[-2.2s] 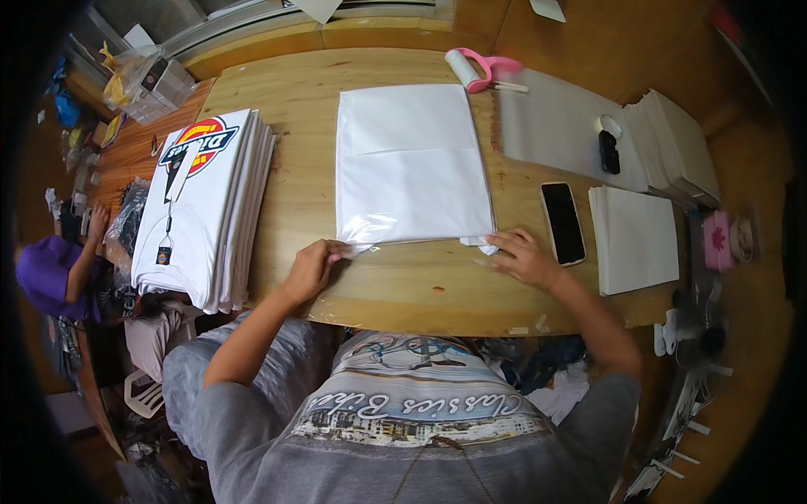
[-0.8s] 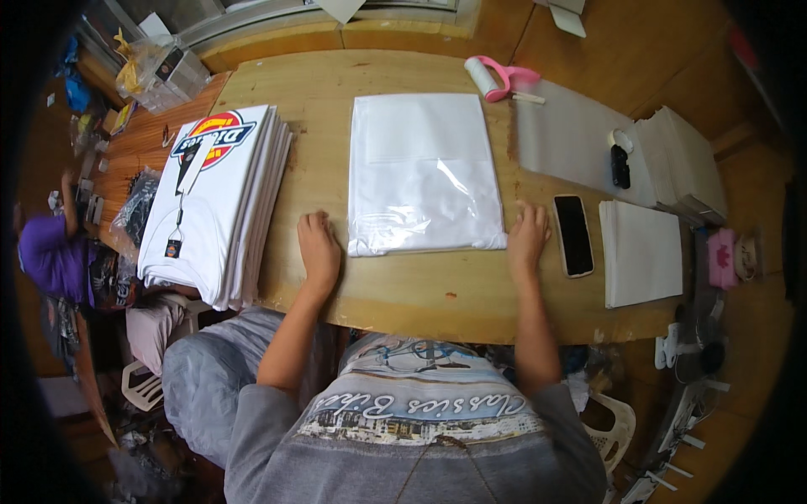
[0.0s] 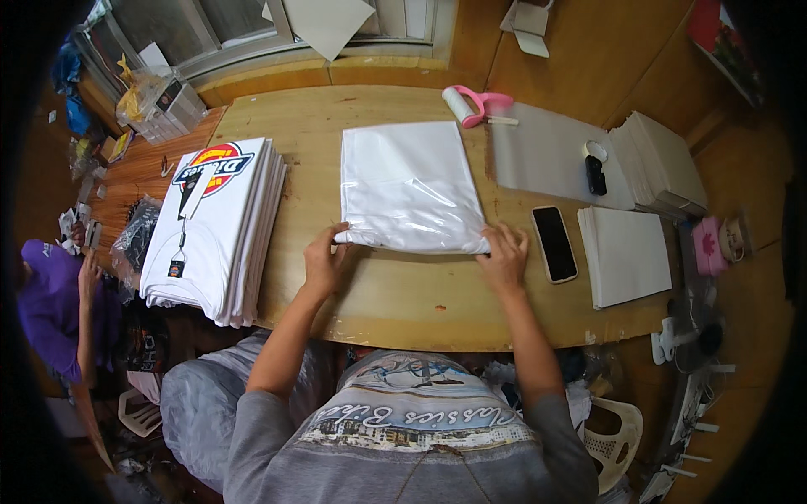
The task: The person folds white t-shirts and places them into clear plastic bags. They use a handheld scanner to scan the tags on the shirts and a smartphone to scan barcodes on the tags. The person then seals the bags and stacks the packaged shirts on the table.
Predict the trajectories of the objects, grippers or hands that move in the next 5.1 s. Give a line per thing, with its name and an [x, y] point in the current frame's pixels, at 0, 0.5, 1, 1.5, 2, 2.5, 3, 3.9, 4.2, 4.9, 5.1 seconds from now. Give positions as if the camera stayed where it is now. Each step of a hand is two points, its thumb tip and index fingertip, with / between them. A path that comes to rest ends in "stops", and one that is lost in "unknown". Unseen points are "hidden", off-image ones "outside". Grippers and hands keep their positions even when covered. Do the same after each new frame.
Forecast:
white t-shirt in clear plastic bag: [410, 189] [423, 255] [426, 259] [429, 254] [372, 42] [310, 98] [313, 119] stops
folded white Dickies t-shirt: [202, 224] [202, 224] [202, 224] [202, 224] [202, 224] [221, 229] [219, 234] [409, 238] [432, 260] stops
black and white hang tags: [194, 193] [194, 193] [194, 193] [194, 193] [194, 193] [194, 193] [194, 193] [194, 193] [194, 193] [436, 224] [438, 236]
left hand: [349, 244]/[343, 228] [353, 171]/[329, 170] [427, 215]/[415, 188] [382, 239]/[356, 217] [195, 278]/[181, 259] [156, 283]/[148, 284] [163, 283]/[151, 284] [348, 328]/[338, 318] [375, 321]/[367, 302] [417, 230]/[412, 216] [407, 240]/[404, 215]
right hand: [478, 251]/[488, 230] [501, 171]/[514, 150] unknown

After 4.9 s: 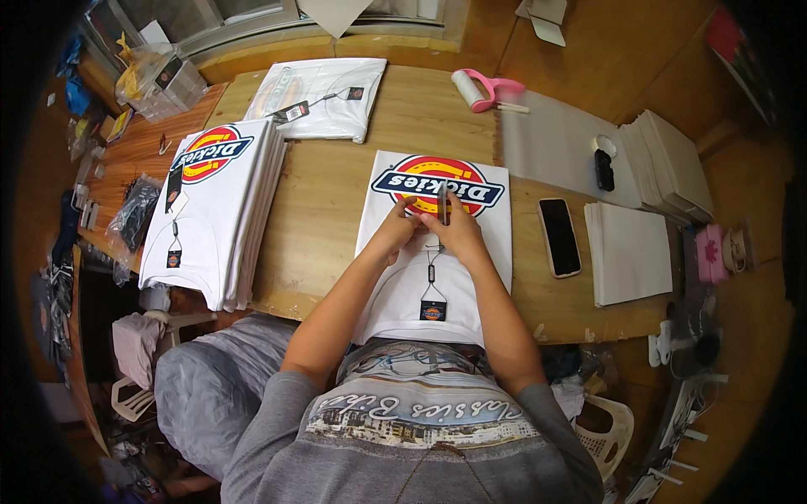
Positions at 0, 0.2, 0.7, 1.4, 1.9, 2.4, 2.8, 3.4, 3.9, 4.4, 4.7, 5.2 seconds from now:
black and white hang tags: [440, 209] [442, 221] [438, 224] [437, 222] [436, 221] stops
left hand: [421, 214]/[417, 199] [410, 224]/[409, 197] [425, 248]/[422, 207] [459, 211]/[427, 190] [421, 254]/[448, 249] [421, 218]/[412, 202] [447, 240]/[432, 186] [442, 240]/[418, 187] [443, 239]/[420, 188] [441, 232]/[416, 201] stops
right hand: [425, 216]/[452, 194] [445, 225]/[457, 197] [449, 229]/[454, 198] [482, 233]/[480, 214] [602, 256]/[610, 253] [598, 253]/[607, 249] [593, 212]/[593, 197] [595, 212]/[593, 199] [596, 211]/[595, 201] [592, 208]/[603, 206] [593, 209]/[604, 204] [589, 212]/[597, 201]

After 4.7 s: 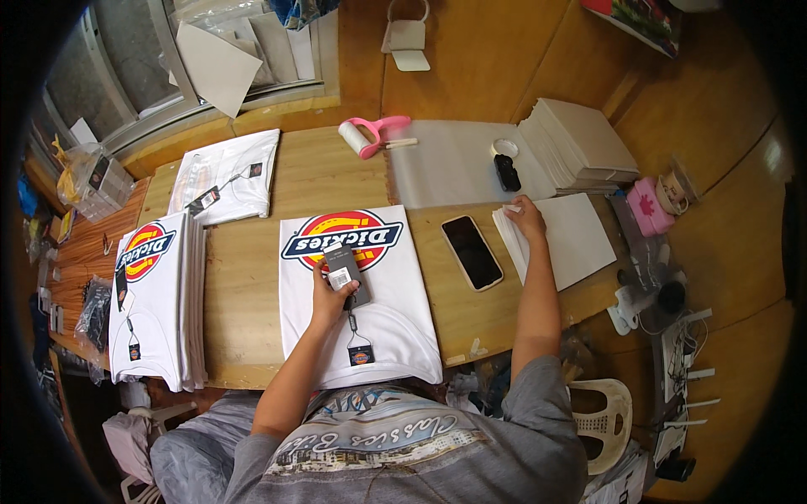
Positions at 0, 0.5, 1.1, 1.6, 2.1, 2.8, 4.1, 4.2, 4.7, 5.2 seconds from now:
left hand: [357, 282]/[329, 260] [356, 283]/[329, 260] [357, 285]/[327, 253] [487, 255]/[487, 244] [505, 253]/[501, 240] [509, 247]/[507, 237] [509, 241]/[506, 234] [511, 243]/[506, 235] [510, 246]/[504, 238] [506, 248]/[504, 247]
right hand: [506, 212]/[516, 204] [503, 216]/[509, 203] [512, 221]/[515, 219] [509, 224]/[510, 224] [505, 243]/[507, 237] [507, 236]/[508, 235] [512, 246]/[512, 241] [512, 252]/[512, 243] stops

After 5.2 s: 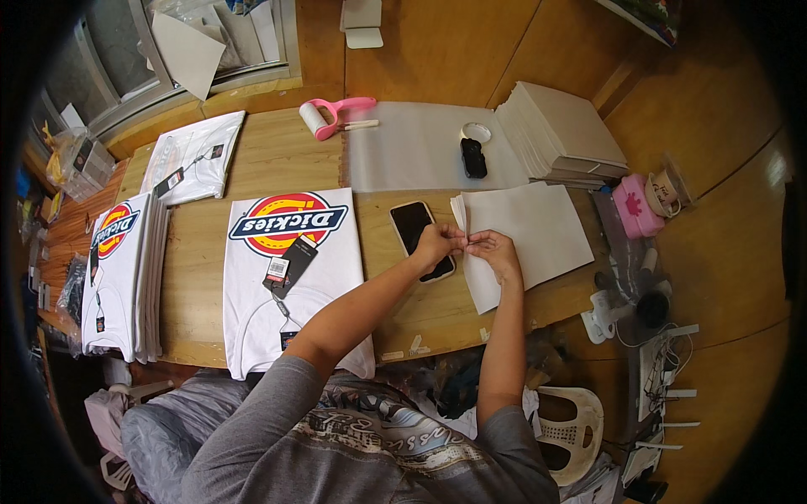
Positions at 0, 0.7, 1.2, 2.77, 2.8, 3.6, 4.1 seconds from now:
black and white hang tags: [289, 266] [289, 266] [295, 261] [235, 252] stops
translucent tissue paper sheet: [527, 242] [525, 236] [505, 189] [299, 202] [299, 200] [296, 203] [313, 210]
left hand: [465, 239]/[463, 238] [460, 234]/[459, 234] [294, 285]/[273, 251] [241, 276]/[226, 268] [261, 275]/[241, 261] [257, 224]/[241, 202] [282, 176]/[266, 164]
right hand: [468, 249]/[472, 239] [474, 244]/[477, 230] [514, 166]/[518, 154] [332, 265]/[317, 254] [332, 265]/[316, 254] [336, 267]/[318, 263] [333, 268]/[317, 262]

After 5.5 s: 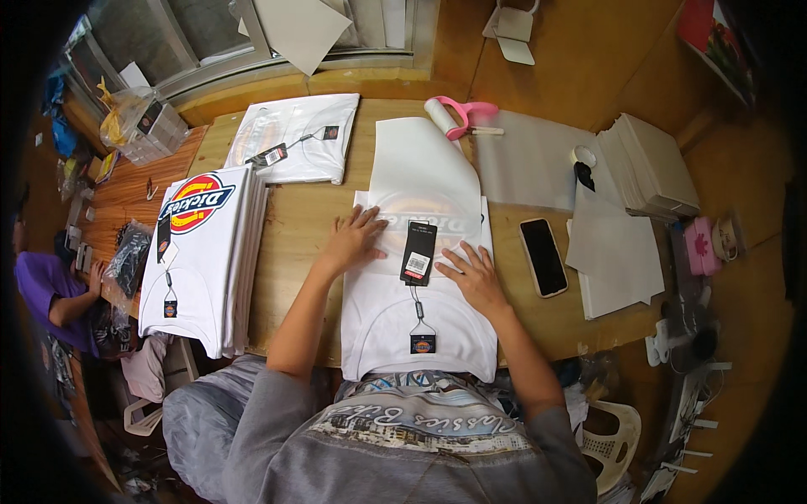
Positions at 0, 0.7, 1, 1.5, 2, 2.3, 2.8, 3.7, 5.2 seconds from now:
translucent tissue paper sheet: [426, 192] [423, 198] [421, 192] [423, 181] [420, 211] [420, 226] stops
black smartphone in pale case: [542, 257] [538, 240] [425, 244] [425, 272] stops
clear plastic bag: hidden hidden hidden hidden hidden hidden hidden [525, 168] [547, 150]
left hand: [378, 252]/[383, 221] [386, 260]/[385, 222] [381, 254]/[385, 224] [416, 207]/[420, 196] [384, 210]/[382, 201] [341, 223]/[364, 215] [340, 274]/[337, 274] [335, 314]/[318, 287] [323, 341]/[316, 311]
right hand: [460, 275]/[442, 265] [528, 261]/[551, 234] [446, 273]/[440, 228] [430, 209]/[424, 199] [465, 208]/[461, 200] [489, 244]/[466, 224] [492, 278]/[494, 273] [494, 307]/[518, 271] [594, 134]/[591, 134]

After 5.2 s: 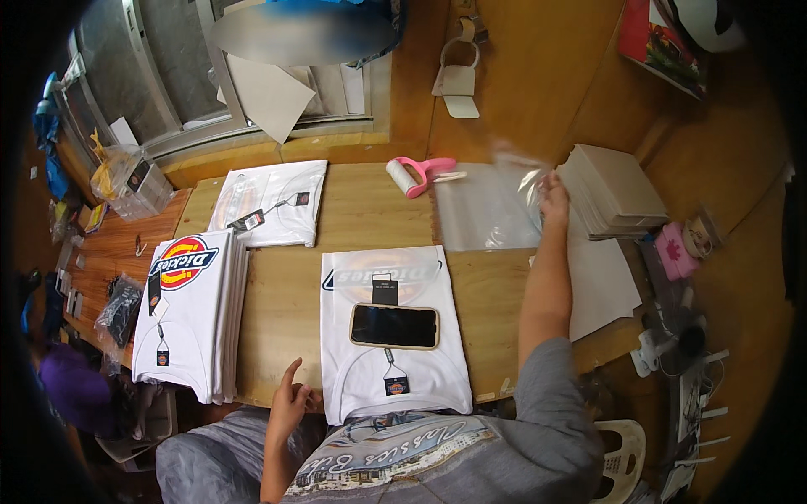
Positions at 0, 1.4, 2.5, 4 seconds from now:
clear plastic bag: [507, 195] [378, 194] [331, 201] [381, 265]
left hand: [307, 388]/[299, 361] [234, 170]/[235, 170] [210, 137]/[233, 87] [324, 297]/[320, 295]
right hand: [551, 172]/[548, 172] [581, 192]/[592, 187] [439, 139]/[406, 128] [449, 301]/[454, 279]

